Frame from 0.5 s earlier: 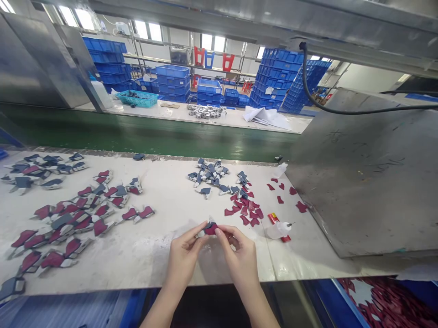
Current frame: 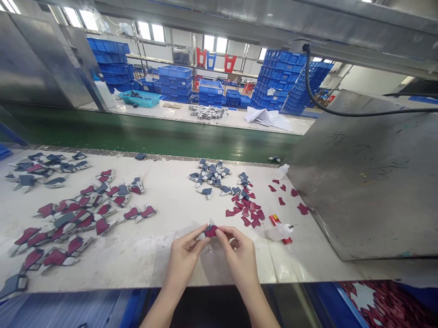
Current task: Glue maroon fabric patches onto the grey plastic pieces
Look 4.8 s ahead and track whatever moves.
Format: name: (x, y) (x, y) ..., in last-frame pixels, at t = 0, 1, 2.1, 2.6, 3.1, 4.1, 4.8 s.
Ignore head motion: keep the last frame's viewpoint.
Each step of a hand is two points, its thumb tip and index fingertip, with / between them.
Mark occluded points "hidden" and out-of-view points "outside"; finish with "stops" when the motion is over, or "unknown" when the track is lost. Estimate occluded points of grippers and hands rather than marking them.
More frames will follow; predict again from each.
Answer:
grey plastic piece: (209, 230) (211, 229) (216, 236) (213, 235) (211, 238) (203, 238) (137, 246)
grey plastic piece: (274, 159) (274, 159) (274, 159) (274, 159) (274, 159) (274, 159) (188, 153)
maroon fabric patch: (211, 232) (214, 231) hidden hidden (214, 236) (205, 236) (135, 248)
left hand: (210, 237)/(208, 225) (213, 234)/(211, 225) (218, 246)/(216, 233) (214, 243)/(214, 231) (208, 242)/(210, 229) (206, 240)/(208, 231) (140, 245)/(143, 241)
right hand: (219, 230)/(215, 230) (219, 232)/(215, 231) (223, 234)/(217, 232) (218, 236)/(214, 232) (213, 242)/(219, 222) (214, 237)/(206, 241) (185, 153)/(188, 148)

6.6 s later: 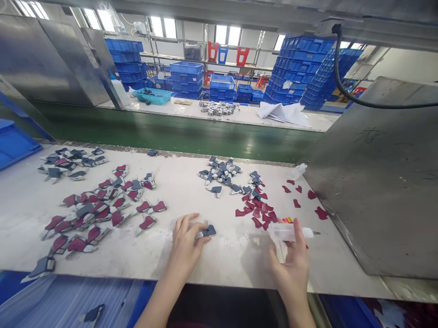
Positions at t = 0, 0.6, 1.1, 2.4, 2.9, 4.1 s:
translucent glue bottle: (290, 232) (250, 241) (243, 240) (249, 248) (238, 242) (247, 249)
right hand: (268, 240)/(292, 220) (249, 239)/(241, 234) (236, 234)/(234, 235) (244, 238)/(241, 242) (231, 236)/(230, 237) (238, 242)/(238, 242)

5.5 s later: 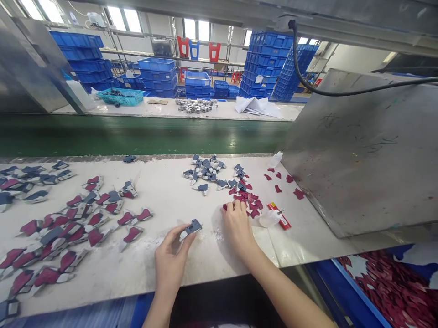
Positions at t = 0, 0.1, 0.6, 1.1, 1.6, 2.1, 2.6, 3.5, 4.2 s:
grey plastic piece: (193, 227) (192, 226) (202, 225) (202, 228) (204, 228) (208, 231) (207, 235) (207, 235) (210, 242)
maroon fabric patch: (225, 207) (225, 207) (212, 227) (204, 229) (207, 227) (210, 235) (210, 237) (208, 238) hidden
left hand: (193, 232)/(189, 227) (192, 231)/(189, 225) (201, 233)/(195, 220) (205, 237)/(198, 223) (206, 234)/(202, 224) (208, 237)/(204, 223) (206, 236)/(192, 215) (206, 237)/(193, 217) (203, 234)/(205, 225)
right hand: (226, 208)/(221, 212) (228, 207)/(222, 212) (217, 223)/(216, 226) (212, 223)/(210, 230) (212, 230)/(210, 234) (215, 233)/(209, 225) (217, 233)/(209, 227) (210, 235)/(208, 232) (218, 239)/(210, 237)

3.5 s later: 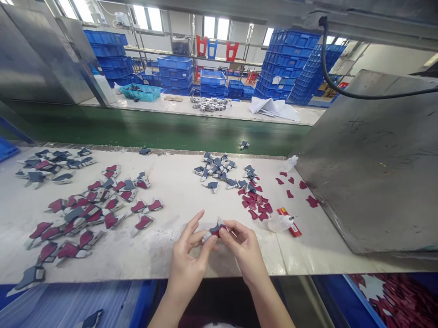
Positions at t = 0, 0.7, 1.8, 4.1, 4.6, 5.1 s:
grey plastic piece: (244, 145) (244, 145) (244, 145) (244, 145) (161, 133) (195, 164)
left hand: (215, 233)/(203, 211) (213, 229)/(213, 220) (217, 235)/(209, 220) (139, 198)/(137, 184) (167, 134)/(164, 130) (197, 160)/(198, 159)
right hand: (219, 231)/(216, 228) (225, 236)/(218, 233) (219, 242)/(218, 223) unknown

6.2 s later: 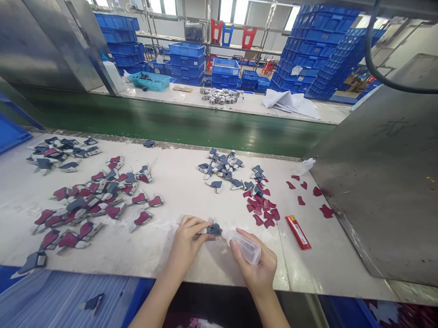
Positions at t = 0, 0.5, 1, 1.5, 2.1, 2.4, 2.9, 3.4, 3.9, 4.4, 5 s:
grey plastic piece: (212, 230) (213, 230) (213, 230) (212, 230) (211, 231) (212, 231) (213, 230) (209, 225) (208, 223) (219, 234) (218, 238)
translucent glue bottle: (245, 246) (246, 245) (251, 249) (240, 245) (237, 244) (242, 247) (255, 251) (231, 211) (228, 206) stops
maroon fabric patch: hidden hidden hidden hidden hidden hidden hidden (260, 218) (258, 218) (234, 240) (220, 242)
left hand: (211, 234)/(216, 225) (212, 233)/(217, 225) (213, 234)/(214, 226) (213, 235)/(214, 227) (210, 235)/(214, 227) (214, 236)/(216, 227) (215, 236)/(215, 227) (210, 230)/(210, 223) (207, 227)/(206, 219) (220, 241)/(218, 225) (220, 246)/(217, 229)
right hand: (234, 242)/(237, 232) (235, 240)/(237, 231) (241, 242)/(242, 236) (229, 241)/(233, 234) (228, 240)/(229, 235) (234, 241)/(233, 238) (247, 241)/(247, 239) (226, 211)/(235, 198) (258, 220)/(256, 217) (242, 242)/(231, 230) (229, 244)/(225, 241)

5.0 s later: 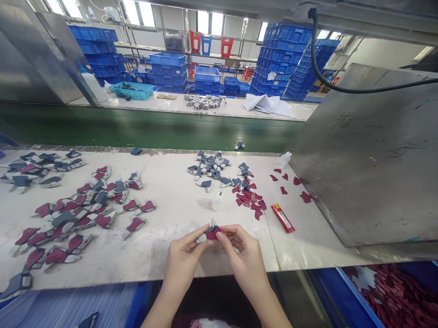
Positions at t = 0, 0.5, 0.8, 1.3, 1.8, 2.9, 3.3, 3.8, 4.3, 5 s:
grey plastic piece: (210, 231) (211, 234) (212, 235) (213, 242) (212, 243) (203, 233) (206, 228) (213, 238) (237, 223) (239, 240)
grey plastic piece: (240, 146) (240, 146) (240, 146) (240, 146) (240, 146) (240, 146) (240, 146) (240, 146) (172, 133) (213, 224)
maroon fabric patch: (212, 234) (214, 237) (216, 239) (216, 247) (215, 248) (206, 233) (204, 222) (215, 228) (241, 216) (241, 235)
left hand: (212, 239)/(209, 224) (212, 241)/(210, 228) (213, 242)/(210, 228) (213, 244)/(198, 215) (211, 246)/(197, 217) (199, 240)/(198, 217) (200, 227)/(203, 216) (166, 145)/(164, 144) (174, 136)/(170, 136) (210, 226)/(213, 216)
right hand: (220, 234)/(217, 233) (220, 238)/(216, 238) (221, 238)/(221, 227) (223, 242)/(216, 232) (221, 245)/(214, 230) (206, 235)/(205, 227) (209, 233)/(209, 222) (220, 228)/(213, 232) (247, 219)/(240, 221) (238, 241)/(247, 243)

